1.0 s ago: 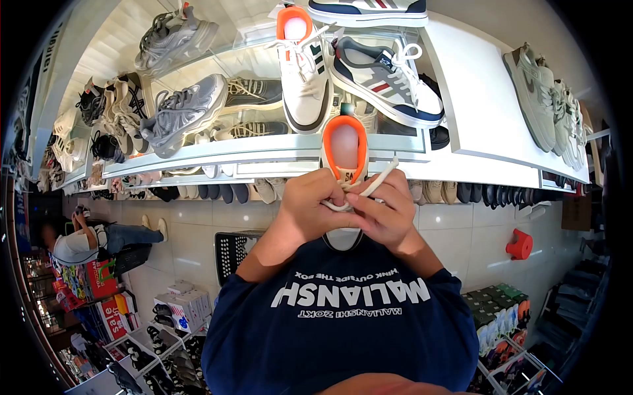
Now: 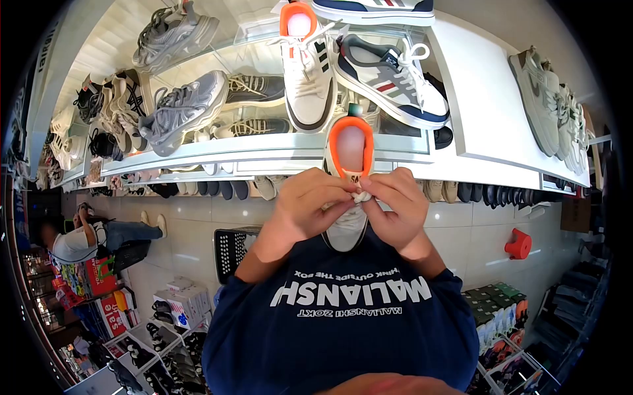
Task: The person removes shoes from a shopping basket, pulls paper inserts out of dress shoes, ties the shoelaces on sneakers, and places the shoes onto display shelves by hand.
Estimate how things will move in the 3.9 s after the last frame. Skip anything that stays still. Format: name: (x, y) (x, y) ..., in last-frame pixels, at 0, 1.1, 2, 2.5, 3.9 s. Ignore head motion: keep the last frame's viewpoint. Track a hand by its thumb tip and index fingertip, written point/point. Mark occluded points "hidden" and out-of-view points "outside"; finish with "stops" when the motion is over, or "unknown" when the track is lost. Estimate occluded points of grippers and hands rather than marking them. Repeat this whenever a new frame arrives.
white sneaker with orange collar: (348, 181) (349, 182) (339, 182) (216, 79) (242, 74)
left hand: (351, 203)/(347, 194) (322, 200)/(314, 192) (333, 232)/(310, 181) (234, 109)/(195, 70) (238, 152)/(212, 136)
right hand: (370, 194)/(366, 182) (385, 194)/(392, 192) (344, 256)/(349, 189) (248, 150)/(241, 86) (302, 152)/(311, 121)

